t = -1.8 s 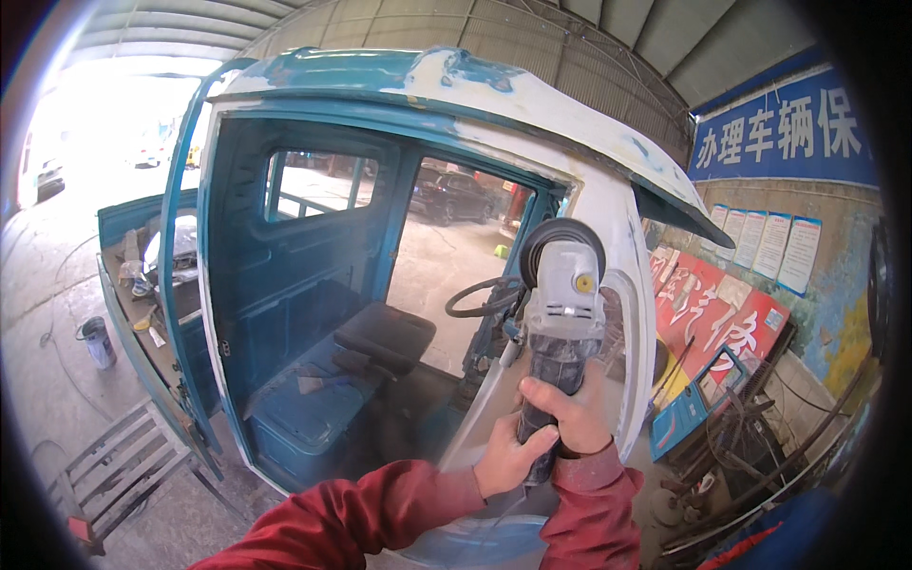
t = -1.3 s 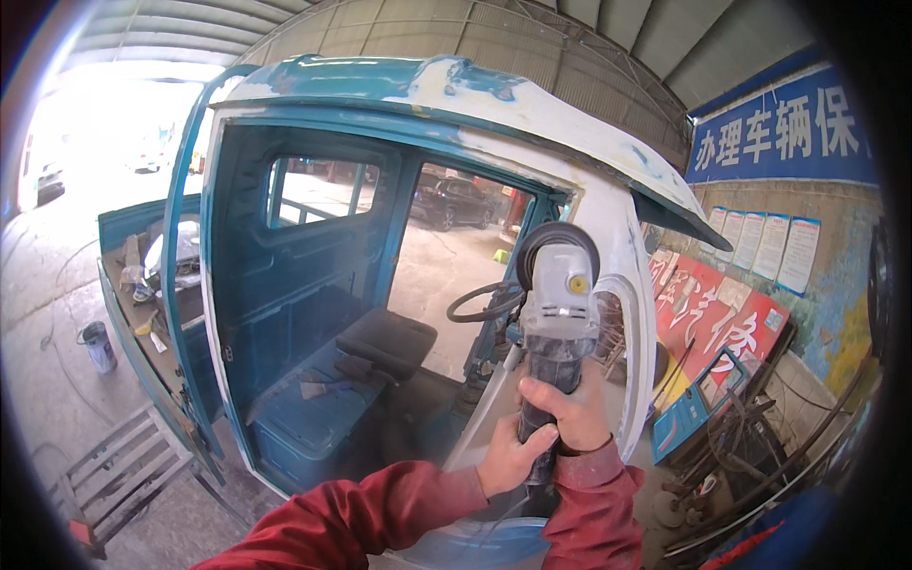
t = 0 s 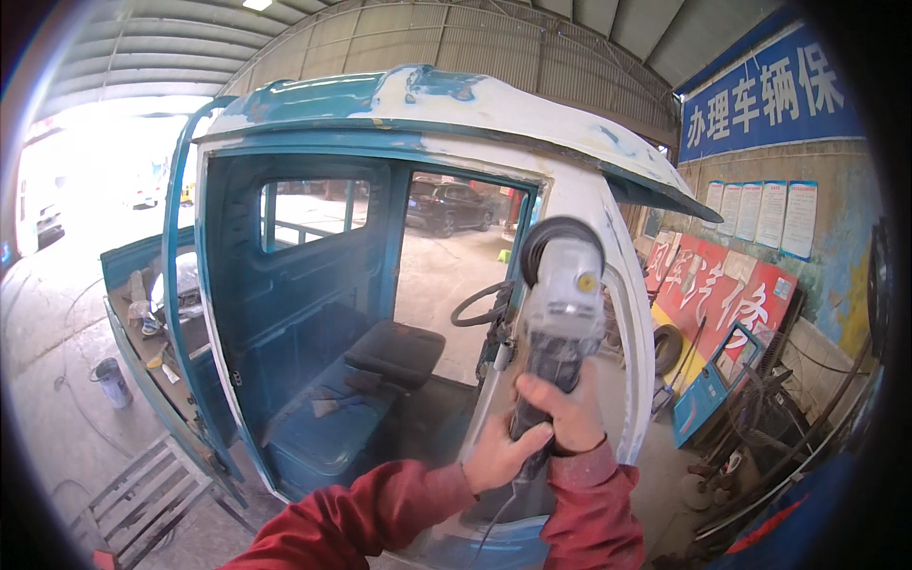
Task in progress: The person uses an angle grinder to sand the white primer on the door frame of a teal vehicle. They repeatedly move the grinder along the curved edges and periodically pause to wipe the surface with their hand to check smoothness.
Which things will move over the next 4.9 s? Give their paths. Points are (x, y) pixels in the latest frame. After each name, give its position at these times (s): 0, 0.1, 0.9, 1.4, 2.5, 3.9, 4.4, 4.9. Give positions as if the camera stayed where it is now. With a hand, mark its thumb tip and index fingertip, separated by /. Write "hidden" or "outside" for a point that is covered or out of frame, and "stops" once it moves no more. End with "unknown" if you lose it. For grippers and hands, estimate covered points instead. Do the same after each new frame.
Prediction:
grey and black angle grinder: (559, 335) (558, 338) (558, 338) (545, 334) (563, 338) (570, 569) (628, 566) (660, 536)
left hand: (541, 431)/(544, 414) (542, 430)/(543, 412) (539, 434)/(540, 418) (536, 426)/(535, 416) (539, 436)/(537, 419) outside (607, 310)/(567, 221) (633, 265)/(577, 177)
right hand: (522, 392)/(523, 365) (521, 390)/(524, 362) (523, 392)/(523, 365) (512, 381)/(517, 354) (523, 390)/(524, 363) (545, 568)/(553, 559) outside/(609, 559) (605, 554)/(623, 528)

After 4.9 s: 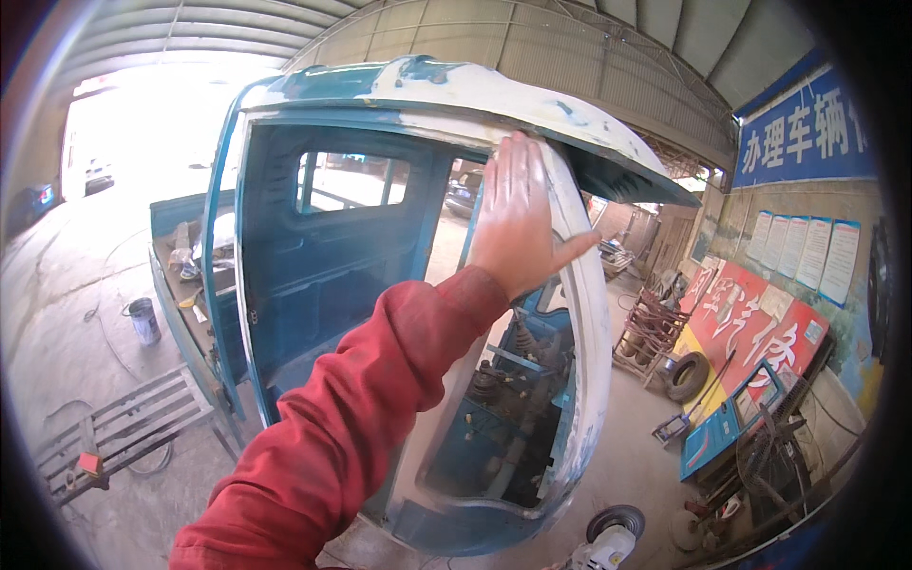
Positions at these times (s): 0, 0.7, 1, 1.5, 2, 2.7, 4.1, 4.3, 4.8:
grey and black angle grinder: (604, 556) (588, 552) (552, 546) (514, 553) (490, 567) (517, 565) (434, 515) (455, 521) (489, 547)
left hand: (594, 240)/(531, 148) (549, 292)/(528, 188) (500, 343)/(511, 243) (479, 360)/(505, 284) (465, 368)/(494, 289) (522, 384)/(501, 306) (514, 324)/(503, 231) (537, 281)/(516, 181) (533, 317)/(506, 225)
right hand: (540, 557)/(569, 536) (565, 502)/(597, 479) (573, 502)/(610, 483) (583, 524)/(627, 510) (617, 542)/(662, 516) (724, 475)/(736, 431) (597, 276)/(598, 238) (695, 313)/(698, 277) (650, 444)/(667, 405)

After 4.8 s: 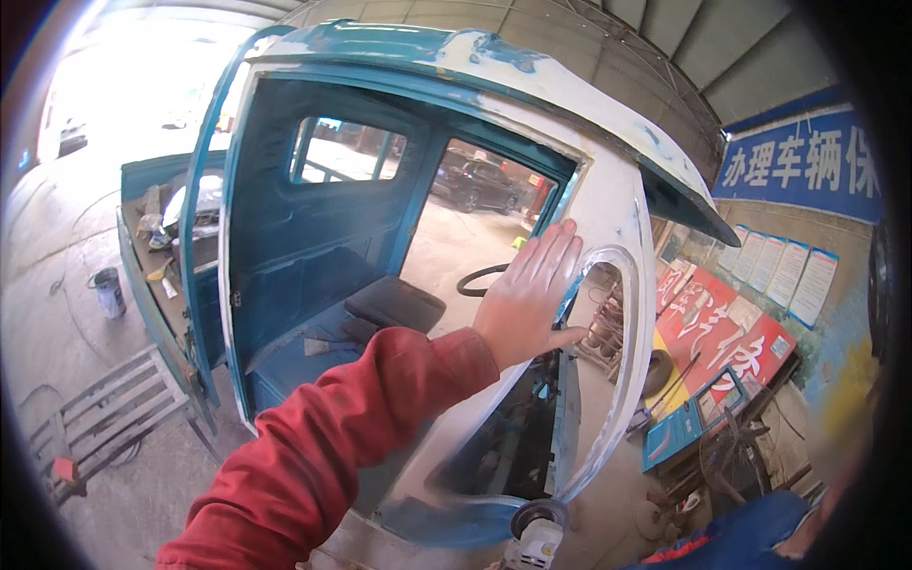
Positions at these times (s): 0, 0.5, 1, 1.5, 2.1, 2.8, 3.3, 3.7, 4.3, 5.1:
grey and black angle grinder: (534, 549) (519, 559) (506, 555) (491, 559) (500, 560) (510, 553) (491, 561) (471, 550) (496, 567) hidden
left hand: (587, 331)/(576, 238) (547, 377)/(539, 298) (512, 423)/(518, 357) (452, 474)/(469, 437) (409, 565)/(434, 540) (390, 514)/(402, 506) (383, 504)/(395, 496) (377, 489)/(388, 480) (393, 503)/(407, 492) (645, 265)/(622, 168)
right hand: (679, 449)/(690, 415) (506, 562)/(515, 539) outside/(474, 564) outside/(470, 560) outside (457, 551)/(470, 541) (440, 569)/(455, 560) (425, 564)/(444, 554) outside unknown

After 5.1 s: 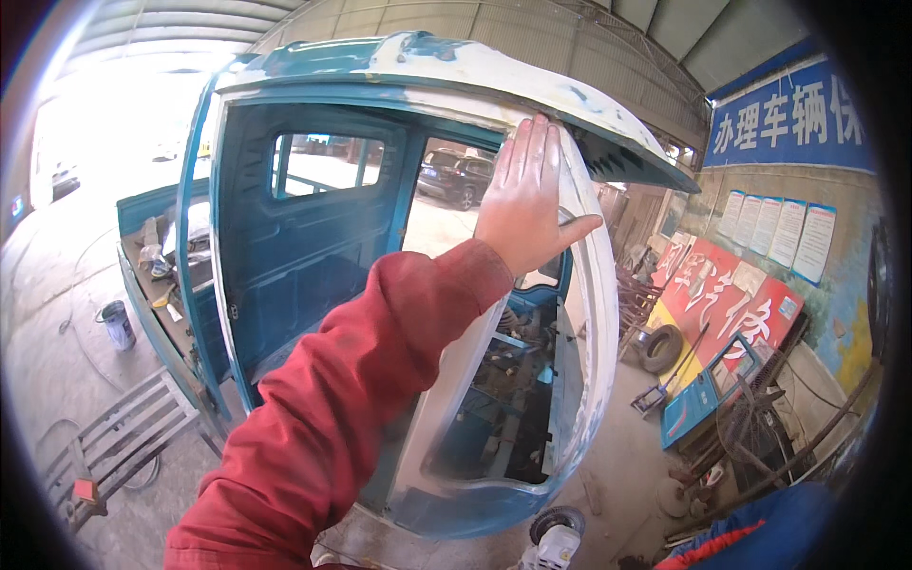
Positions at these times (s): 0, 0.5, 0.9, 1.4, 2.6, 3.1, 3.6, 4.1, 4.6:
grey and black angle grinder: hidden hidden hidden (507, 473) (454, 418) (494, 491) (527, 508) (522, 511) (513, 510)
left hand: (595, 223)/(551, 130) (575, 279)/(559, 177) (558, 262)/(554, 165) (385, 500)/(427, 476) (400, 496)/(430, 494) (407, 477)/(437, 458) (505, 344)/(499, 278) (480, 387)/(481, 333) (497, 367)/(506, 309)

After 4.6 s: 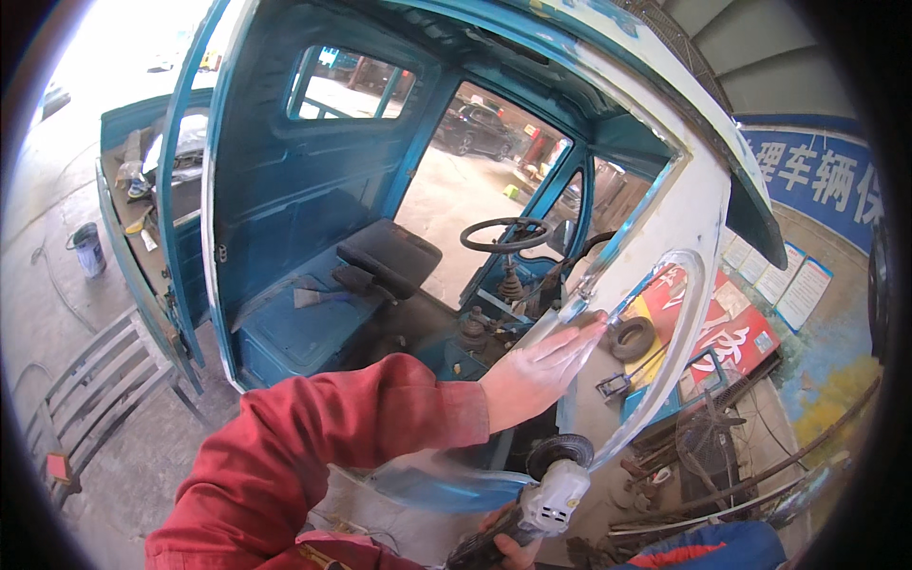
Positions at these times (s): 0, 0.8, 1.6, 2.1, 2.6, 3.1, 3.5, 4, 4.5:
grey and black angle grinder: (539, 513) (531, 528) (520, 533) (501, 530) (495, 535) (508, 529) (525, 534) (521, 525) (526, 521)
left hand: (561, 381)/(595, 329) (598, 382)/(615, 283) (580, 374)/(605, 274) (561, 373)/(589, 293) (580, 359)/(599, 285) (586, 367)/(607, 283) (619, 344)/(649, 254) (578, 369)/(606, 297) (538, 397)/(563, 339)
right hand: (496, 536)/(497, 520) (485, 544)/(505, 522) (469, 546)/(496, 526) (443, 542)/(468, 520) (442, 548)/(472, 520) (455, 546)/(476, 523) (480, 550)/(494, 535) (477, 546)/(486, 527) (487, 548)/(493, 529)

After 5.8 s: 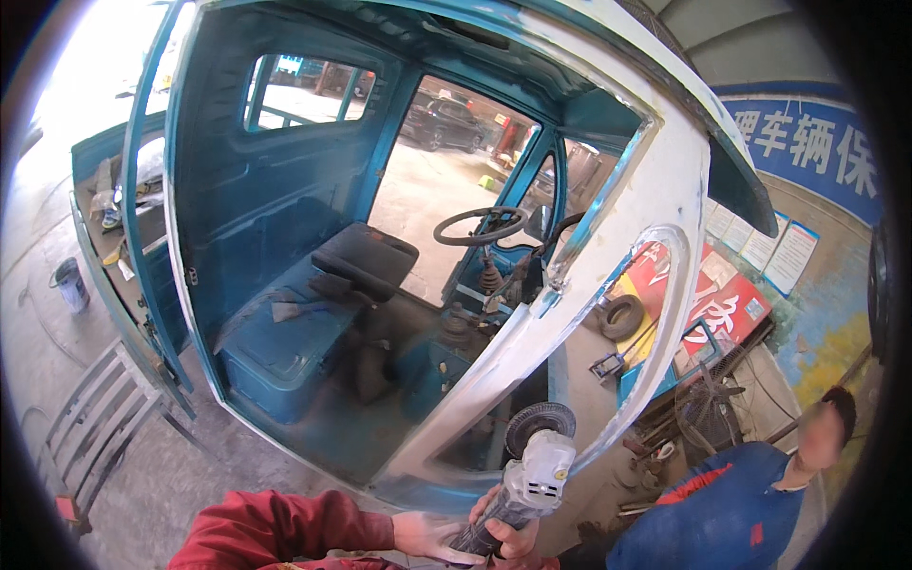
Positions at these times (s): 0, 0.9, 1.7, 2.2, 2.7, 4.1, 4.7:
grey and black angle grinder: (523, 490) (528, 491) (537, 492) (583, 460) (623, 392) (659, 333) (661, 328)
left hand: (457, 557)/(482, 542) (450, 549)/(489, 556) (468, 558)/(507, 559) (519, 543)/(514, 475) (584, 465)/(587, 424) (635, 415)/(627, 374) (642, 413)/(626, 360)
right hand: (490, 519)/(492, 502) (495, 527)/(499, 493) (511, 533)/(511, 496) (537, 497)/(551, 455) (572, 442)/(586, 393) (613, 395)/(622, 341) (623, 390)/(627, 338)

